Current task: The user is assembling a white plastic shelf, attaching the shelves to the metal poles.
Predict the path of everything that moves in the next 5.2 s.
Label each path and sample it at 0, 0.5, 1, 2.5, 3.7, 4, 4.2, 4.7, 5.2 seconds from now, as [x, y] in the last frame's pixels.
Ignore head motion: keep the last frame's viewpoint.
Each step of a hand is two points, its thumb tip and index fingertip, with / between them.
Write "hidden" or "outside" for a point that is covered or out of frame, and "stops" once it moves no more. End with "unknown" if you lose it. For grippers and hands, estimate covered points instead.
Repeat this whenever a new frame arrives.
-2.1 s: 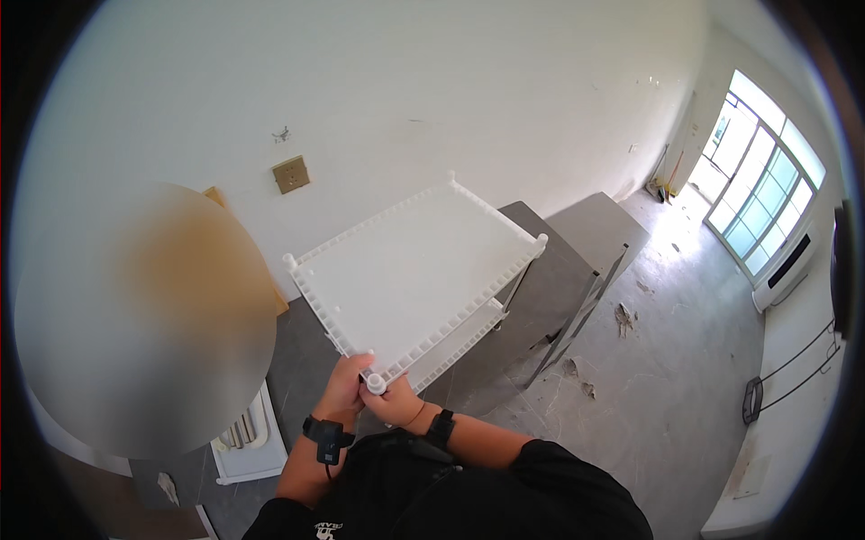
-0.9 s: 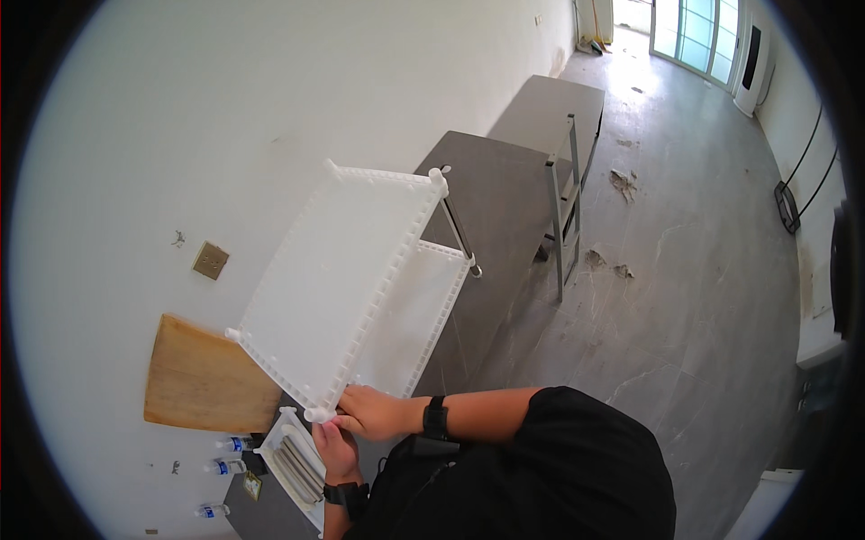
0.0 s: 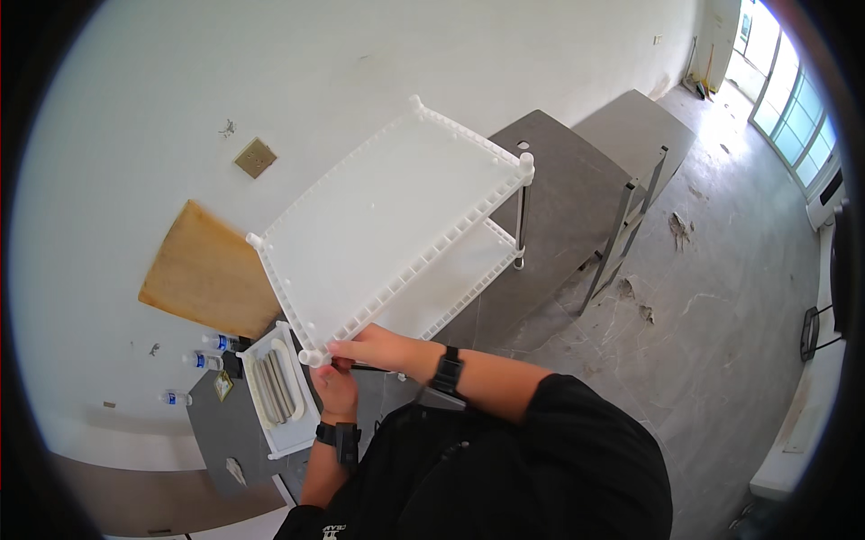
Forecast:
white two-tier shelf cart: [395, 232] [388, 236] [381, 241] [345, 254] [331, 279] [328, 280] stops
left hand: [318, 372]/[337, 342] [313, 374]/[323, 332] [311, 376]/[327, 334] [252, 369]/[264, 348] [452, 306]/[454, 302] [455, 306]/[457, 303] [454, 309]/[458, 310] [450, 300]/[450, 291] [442, 319]/[456, 321]
right hand: [328, 348]/[318, 343] [314, 347]/[295, 334] [316, 339]/[300, 340] [477, 235]/[462, 229] [447, 323]/[433, 325] [445, 331]/[431, 322] [445, 326]/[432, 323] [448, 325]/[437, 321] [454, 305]/[442, 301]

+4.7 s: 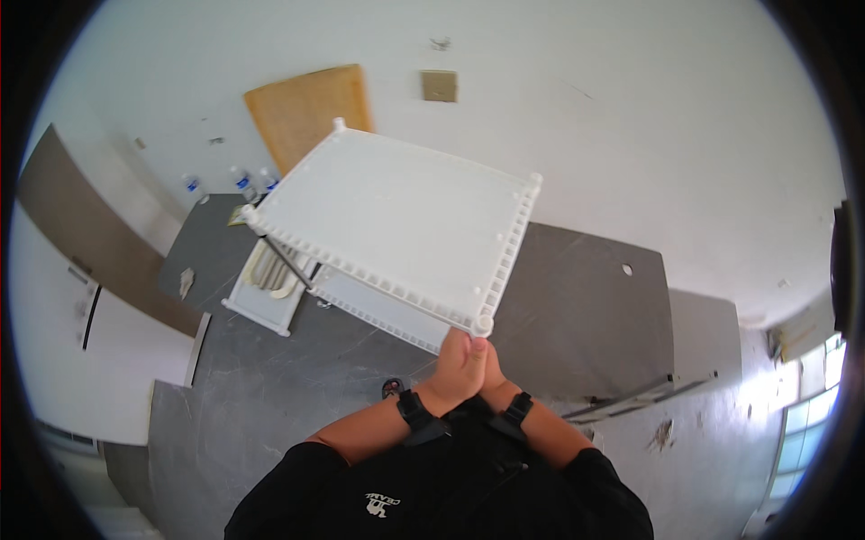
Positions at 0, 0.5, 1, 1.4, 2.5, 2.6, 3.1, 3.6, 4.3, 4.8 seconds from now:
white two-tier shelf cart: [397, 232] [400, 230] [443, 233] [487, 242] [486, 241] [487, 242] [482, 240] [482, 241] [492, 241] [502, 230]
left hand: [485, 337]/[487, 328] [465, 344]/[468, 352] [451, 356]/[458, 357] [429, 345]/[445, 358] [413, 315]/[440, 295] [412, 316]/[439, 295] [418, 346]/[444, 326] [415, 343]/[440, 336] [404, 341]/[427, 326] [376, 285]/[394, 263]
right hand: [454, 344]/[448, 334] [474, 336]/[468, 325] [533, 304]/[546, 288] [572, 294]/[599, 279] [566, 296]/[568, 296] [567, 295]/[568, 295] [568, 296]/[570, 297] [570, 295]/[572, 296] [561, 297]/[564, 295] [547, 319]/[549, 319]

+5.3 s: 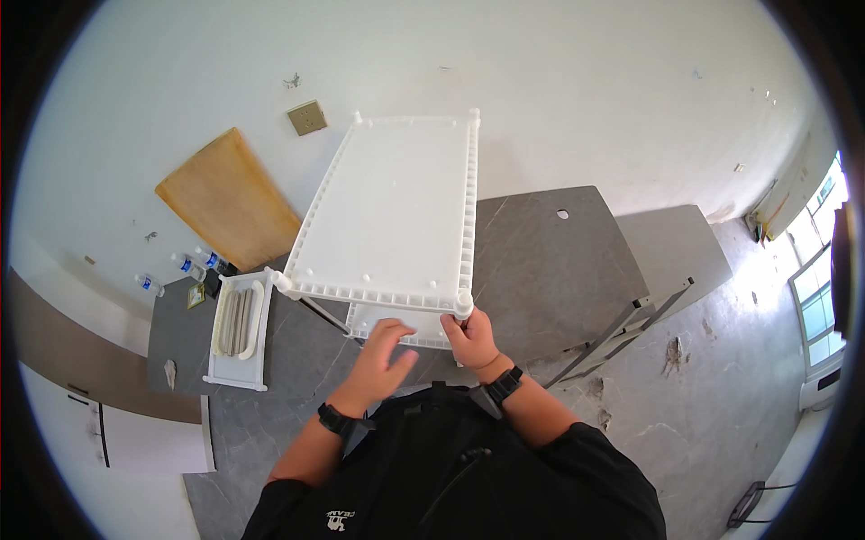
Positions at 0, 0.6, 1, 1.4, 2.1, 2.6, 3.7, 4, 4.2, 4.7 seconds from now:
white two-tier shelf cart: [395, 223] [377, 223] [367, 228] stops
left hand: [404, 342]/[403, 324] [415, 321]/[431, 317] [381, 345]/[399, 336] [389, 343]/[403, 337] [387, 346]/[397, 338] [380, 342]/[395, 335] [375, 346]/[391, 333] [361, 355]/[378, 335] [350, 359]/[370, 338] [324, 358]/[350, 341]
right hand: [440, 315]/[442, 314] [416, 331]/[426, 306] [406, 354]/[395, 339] [396, 356]/[387, 347] [392, 358]/[383, 347] [394, 357]/[386, 349] [388, 357]/[377, 345] [399, 347]/[394, 332] [439, 302]/[439, 288] [480, 214]/[506, 188]

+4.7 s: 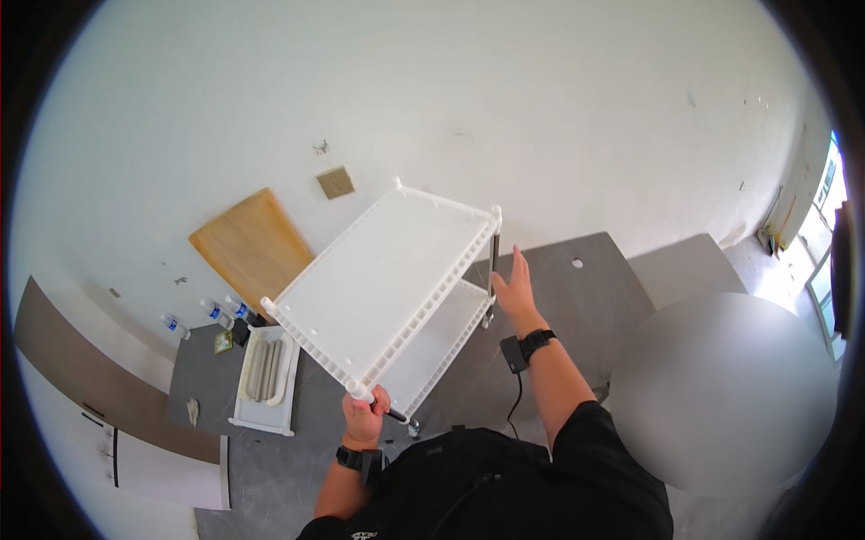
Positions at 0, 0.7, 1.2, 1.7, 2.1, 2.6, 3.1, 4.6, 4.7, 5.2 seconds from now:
white two-tier shelf cart: [389, 290] [378, 282] [397, 284] [405, 280] [406, 281] [370, 294] [347, 295] [361, 287] [361, 288] [380, 285]
left hand: [353, 405]/[377, 391] [274, 341]/[292, 341] [295, 359]/[305, 398] [188, 499]/[230, 481] [165, 431]/[252, 462] [402, 365]/[408, 359] [436, 336]/[447, 327] [392, 328]/[421, 335] [391, 328]/[419, 337] [397, 341]/[429, 350]
right hand: [495, 272]/[518, 246] [481, 300]/[481, 303] [497, 316]/[496, 324] [507, 313]/[506, 325] [508, 311]/[507, 323] [468, 331]/[467, 335] [430, 353]/[428, 333] [418, 362]/[415, 350] [418, 364]/[415, 354] [438, 381]/[430, 364]

